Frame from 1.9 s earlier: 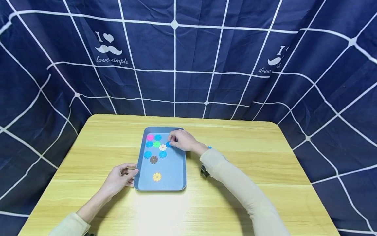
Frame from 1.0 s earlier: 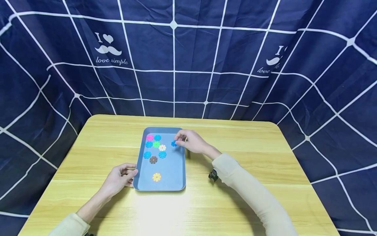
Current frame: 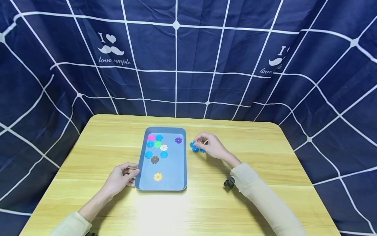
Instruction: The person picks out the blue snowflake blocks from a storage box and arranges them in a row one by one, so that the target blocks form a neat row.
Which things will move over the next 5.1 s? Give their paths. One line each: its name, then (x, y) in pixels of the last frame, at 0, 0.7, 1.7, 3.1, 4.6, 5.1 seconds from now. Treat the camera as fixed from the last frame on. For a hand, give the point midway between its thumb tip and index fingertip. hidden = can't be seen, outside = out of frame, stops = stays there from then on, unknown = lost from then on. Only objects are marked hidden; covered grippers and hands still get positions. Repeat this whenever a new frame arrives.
blue snowflake block: (192, 145) (205, 145) (216, 148) (218, 150) hidden (218, 150)
right hand: (200, 144) (212, 144) (223, 147) (225, 149) (194, 146) (178, 148)

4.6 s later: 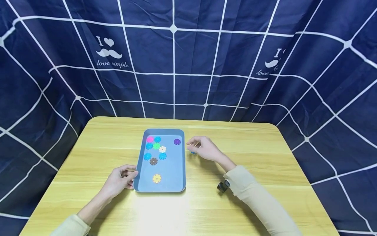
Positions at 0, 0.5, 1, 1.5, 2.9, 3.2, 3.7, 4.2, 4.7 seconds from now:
blue snowflake block: (163, 156) (163, 156) (163, 156) (163, 156) (161, 158) (161, 158) (163, 157) (168, 152) (175, 150)
right hand: (193, 147) (177, 150) (171, 152) (167, 156) (166, 159) (167, 158) (168, 156) (174, 152) (182, 150)

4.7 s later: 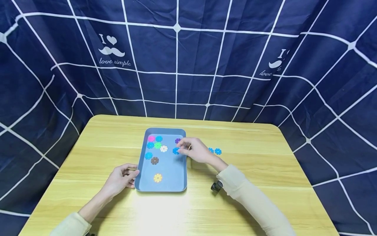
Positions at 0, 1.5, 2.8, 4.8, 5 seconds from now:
blue snowflake block: (176, 151) (212, 146) (225, 150) hidden hidden
right hand: (182, 151) (219, 147) (232, 149) (223, 147) (217, 145)

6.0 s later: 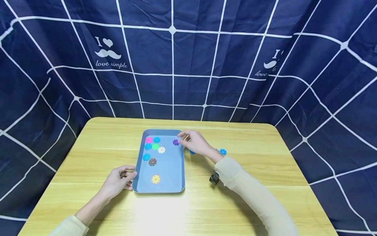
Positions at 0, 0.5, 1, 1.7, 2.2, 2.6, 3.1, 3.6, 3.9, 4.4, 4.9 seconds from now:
blue snowflake block: (157, 140) (157, 140) (157, 140) (157, 140) (155, 142) (154, 143) (155, 145) (156, 147) (156, 145) (159, 144) (161, 147)
right hand: (183, 139) (173, 137) (165, 139) (162, 139) (159, 142) (158, 144) (158, 146) (160, 146) (162, 145) (164, 144) (168, 146)

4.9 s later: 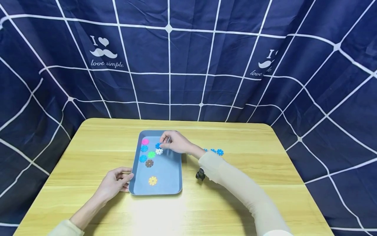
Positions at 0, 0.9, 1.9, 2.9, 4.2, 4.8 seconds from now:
blue snowflake block: (158, 146) (176, 147) (202, 145) (221, 147) (228, 151) (227, 152)
right hand: (165, 146) (183, 147) (210, 145) (230, 147) (235, 150) (235, 151)

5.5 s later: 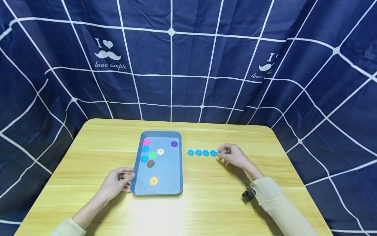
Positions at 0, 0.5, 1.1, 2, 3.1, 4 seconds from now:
right hand: (224, 153) (211, 152) (194, 151) (172, 151) (156, 142) (150, 139)

